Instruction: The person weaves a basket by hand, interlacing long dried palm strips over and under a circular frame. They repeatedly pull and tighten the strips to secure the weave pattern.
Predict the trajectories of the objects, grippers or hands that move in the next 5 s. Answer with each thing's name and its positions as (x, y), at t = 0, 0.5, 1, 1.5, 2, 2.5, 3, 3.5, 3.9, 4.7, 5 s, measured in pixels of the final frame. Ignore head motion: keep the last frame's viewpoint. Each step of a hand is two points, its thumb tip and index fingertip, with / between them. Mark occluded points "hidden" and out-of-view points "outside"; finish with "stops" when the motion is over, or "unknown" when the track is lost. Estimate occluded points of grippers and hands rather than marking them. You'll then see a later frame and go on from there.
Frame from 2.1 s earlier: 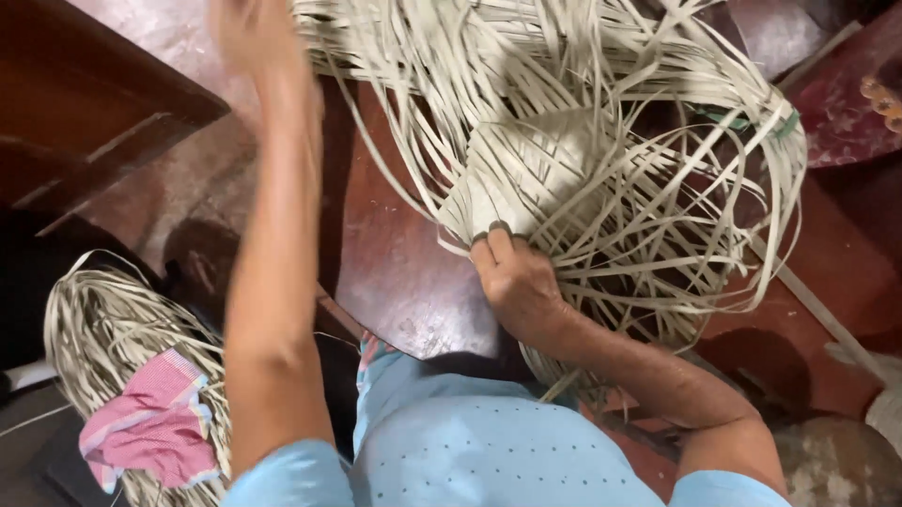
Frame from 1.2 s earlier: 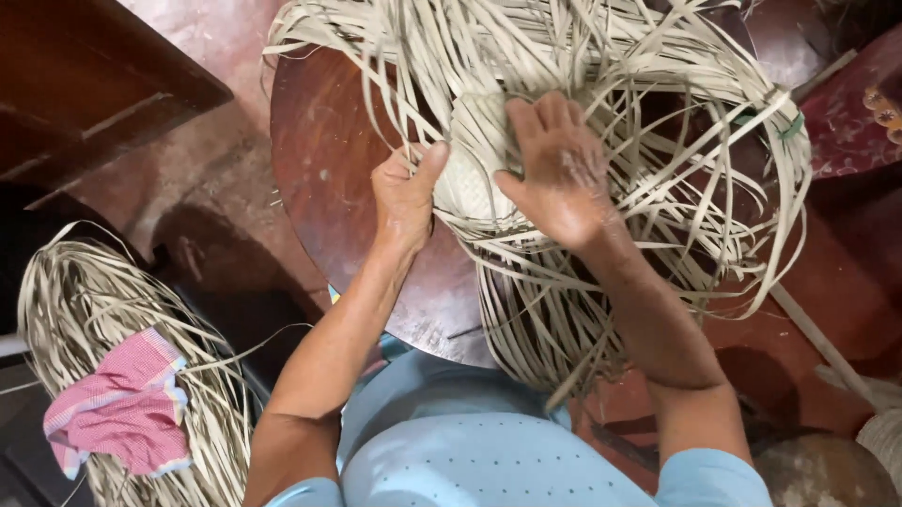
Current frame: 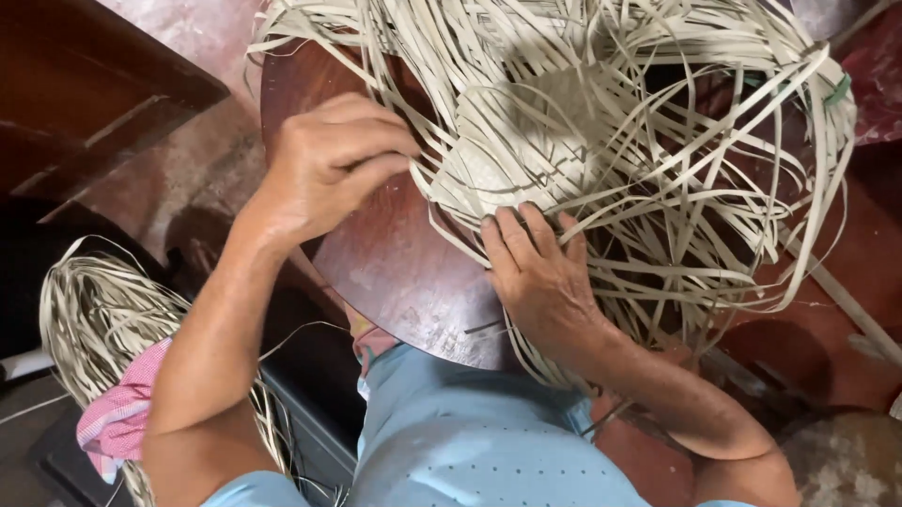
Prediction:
partly woven palm-strip basket: (505, 152) (522, 139) (529, 147) (566, 152) (559, 149) (556, 136) (522, 142) (526, 146) (525, 156) (521, 165) (525, 158)
left hand: (412, 154)/(418, 152) (427, 149)/(454, 170) (431, 199)/(470, 120) (467, 132)/(595, 160) (431, 179)/(594, 180) (455, 98)/(470, 83) (402, 181)/(402, 161) (457, 157)/(453, 157) (480, 153)/(469, 143) (494, 150)/(467, 135) (492, 152)/(461, 134)
right hand: (496, 267)/(490, 221) (491, 242)/(480, 186) (483, 272)/(488, 213) (511, 248)/(497, 211) (487, 271)/(492, 213) (525, 266)/(528, 199) (522, 205)/(513, 186) (510, 217)/(504, 204) (489, 151)/(510, 72) (512, 130)/(498, 100) (482, 150)/(476, 148)

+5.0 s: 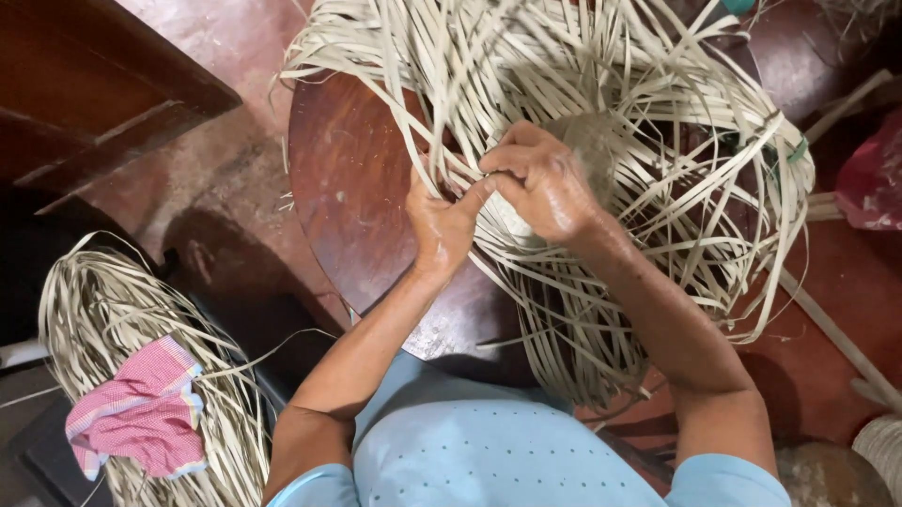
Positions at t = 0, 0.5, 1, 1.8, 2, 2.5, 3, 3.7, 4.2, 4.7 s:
partly woven palm-strip basket: (527, 190) (532, 191) (530, 194) (525, 193) (522, 190) (518, 190) (530, 180) (536, 175) stops
left hand: (499, 183)/(473, 165) (429, 167)/(404, 163) (474, 176)/(482, 161) (458, 214)/(435, 207) (461, 218)/(445, 222) (460, 230)/(456, 229) (460, 228)/(459, 223) (458, 207)/(447, 210) (466, 219)/(464, 226) (467, 208)/(474, 221)
right hand: (489, 180)/(484, 178) (493, 181)/(492, 173) (493, 179)/(491, 174) (525, 162)/(518, 148) (516, 196)/(523, 169) (525, 185)/(525, 165) (452, 216)/(442, 210) (455, 197)/(460, 199) (454, 194)/(451, 190) (485, 234)/(488, 228)

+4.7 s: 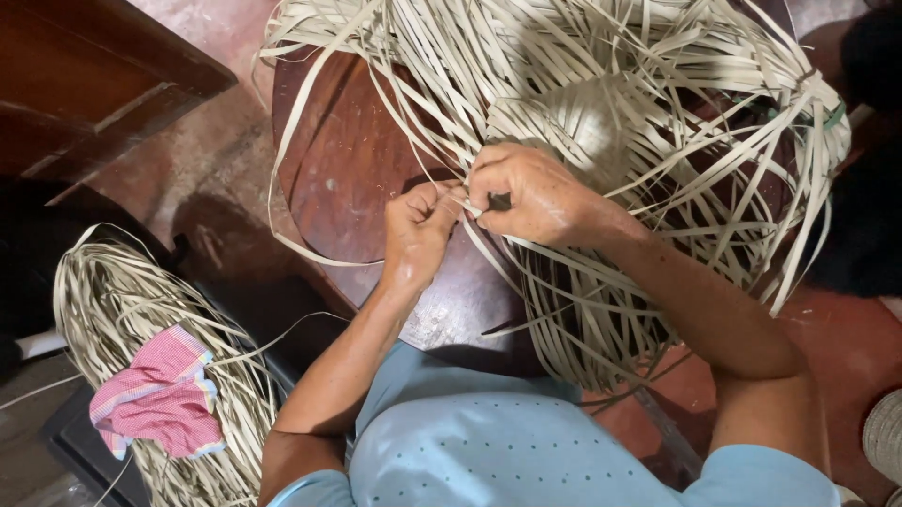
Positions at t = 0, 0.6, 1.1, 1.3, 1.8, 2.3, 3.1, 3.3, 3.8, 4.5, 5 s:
left hand: (463, 191)/(470, 206) (458, 192)/(467, 188) (463, 194)/(473, 190) (464, 194)/(471, 188) (463, 196)/(466, 199) (462, 190)/(465, 190) (451, 193)/(450, 204) stops
right hand: (483, 220)/(486, 213) (489, 216)/(501, 215) (490, 208)/(515, 213) (485, 218)/(498, 215) (478, 185)/(461, 187) (486, 173)/(458, 187) (435, 173)/(414, 177) (447, 172)/(451, 176) (457, 189)/(487, 196) (493, 203)/(515, 204) (488, 181)/(484, 195)

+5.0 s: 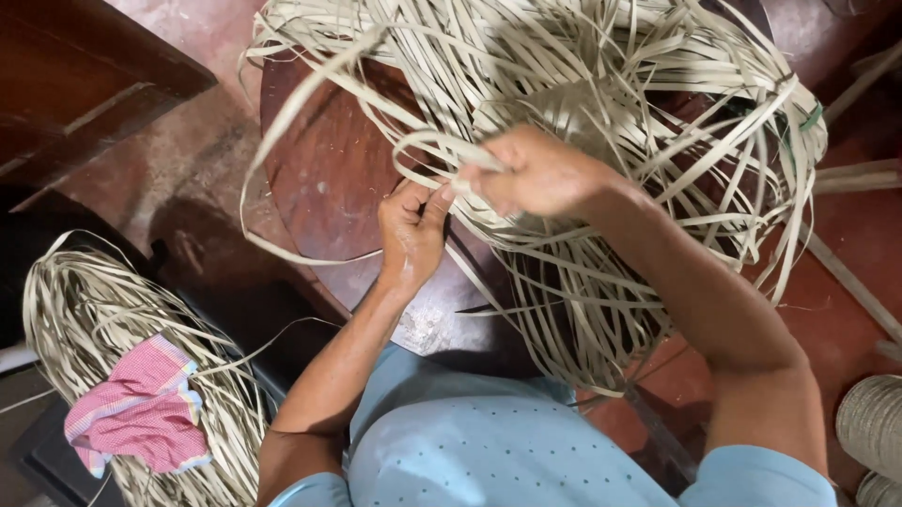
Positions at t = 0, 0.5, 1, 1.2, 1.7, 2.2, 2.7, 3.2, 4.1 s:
left hand: (451, 189)/(447, 207) (453, 190)/(446, 200) (441, 181)/(437, 209) (455, 178)/(454, 203) (459, 179)/(464, 193) (458, 173)/(463, 180) (471, 182)/(466, 183) (450, 184)/(452, 207) (460, 187)/(462, 183)
right hand: (482, 183)/(478, 197) (429, 171)/(453, 169) (453, 185)/(467, 184) (466, 227)/(486, 221) (502, 209)/(500, 197) (483, 210)/(489, 222) (437, 170)/(452, 178) (446, 163)/(460, 168) (480, 204)/(501, 207)

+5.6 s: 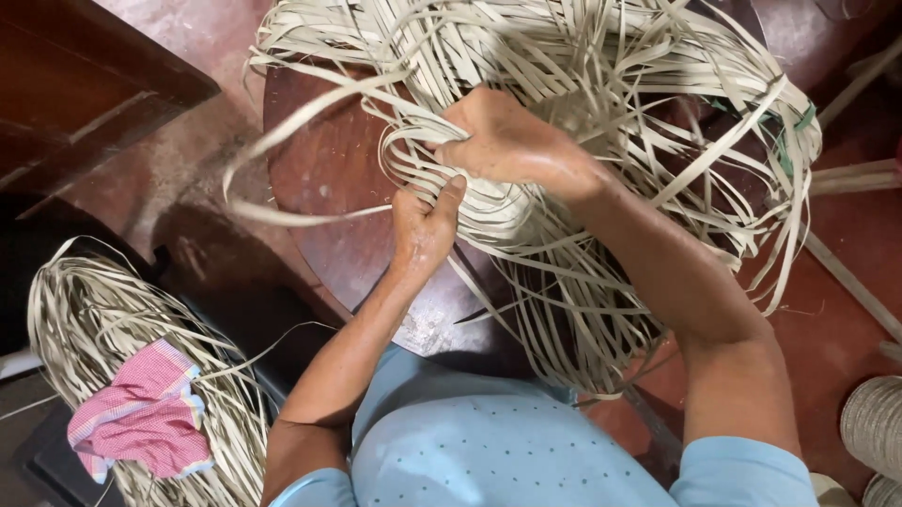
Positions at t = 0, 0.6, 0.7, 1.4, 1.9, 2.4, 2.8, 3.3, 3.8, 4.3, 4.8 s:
partly woven palm-strip basket: (524, 169) (526, 172) (526, 171) (526, 173) (527, 177) (518, 171) (512, 179) (504, 184) (502, 177) (516, 176) (509, 183)
left hand: (459, 179)/(440, 213) (458, 180)/(467, 173) (461, 177)/(468, 170) (465, 168)/(473, 167) (468, 176)/(461, 189) (453, 170)/(456, 180) (453, 162)/(449, 152) (296, 70)/(295, 85) (418, 208)/(412, 197) (477, 164)/(458, 146) (471, 164)/(446, 146)
right hand: (428, 159)/(447, 137) (464, 204)/(457, 200) (468, 206)/(462, 198) (491, 197)/(499, 206) (476, 172)/(502, 190) (462, 272)/(458, 244) (494, 235)/(527, 213) (534, 219)/(533, 234) (535, 223)/(540, 234) (518, 245)/(536, 218) (474, 162)/(471, 155)

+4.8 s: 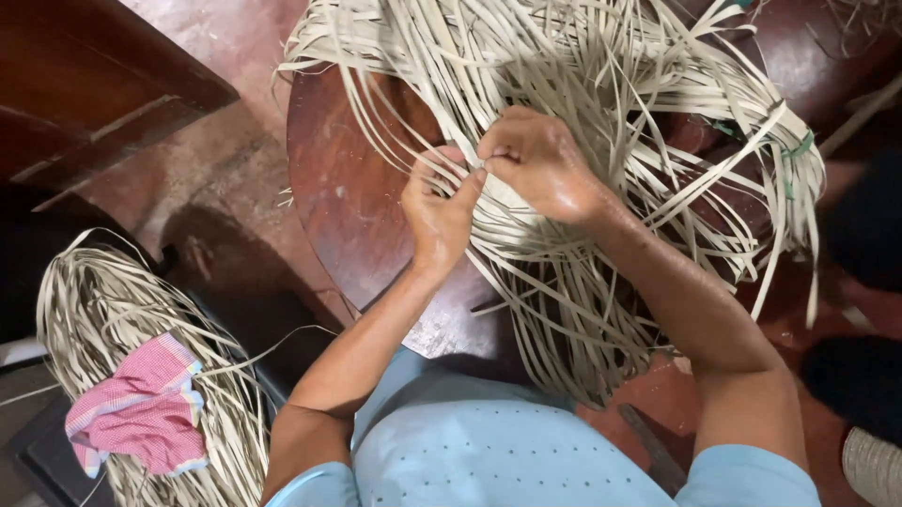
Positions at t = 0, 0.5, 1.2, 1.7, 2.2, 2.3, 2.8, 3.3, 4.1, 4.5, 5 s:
left hand: (486, 170)/(463, 152) (441, 189)/(435, 196) (135, 238)/(77, 303) (502, 227)/(458, 213) (431, 205)/(427, 207) (436, 206)/(433, 208) (447, 213)/(451, 214) (442, 212)/(451, 209) (451, 201)/(458, 222) (462, 196)/(466, 201) (475, 203)/(474, 193)
right hand: (488, 169)/(486, 162) (488, 169)/(487, 160) (493, 168)/(487, 176) (517, 154)/(507, 145) (517, 165)/(510, 158) (516, 165)/(509, 156) (494, 184)/(474, 182) (450, 200)/(447, 197) (467, 226)/(471, 220) (482, 214)/(481, 217) (497, 212)/(509, 221)

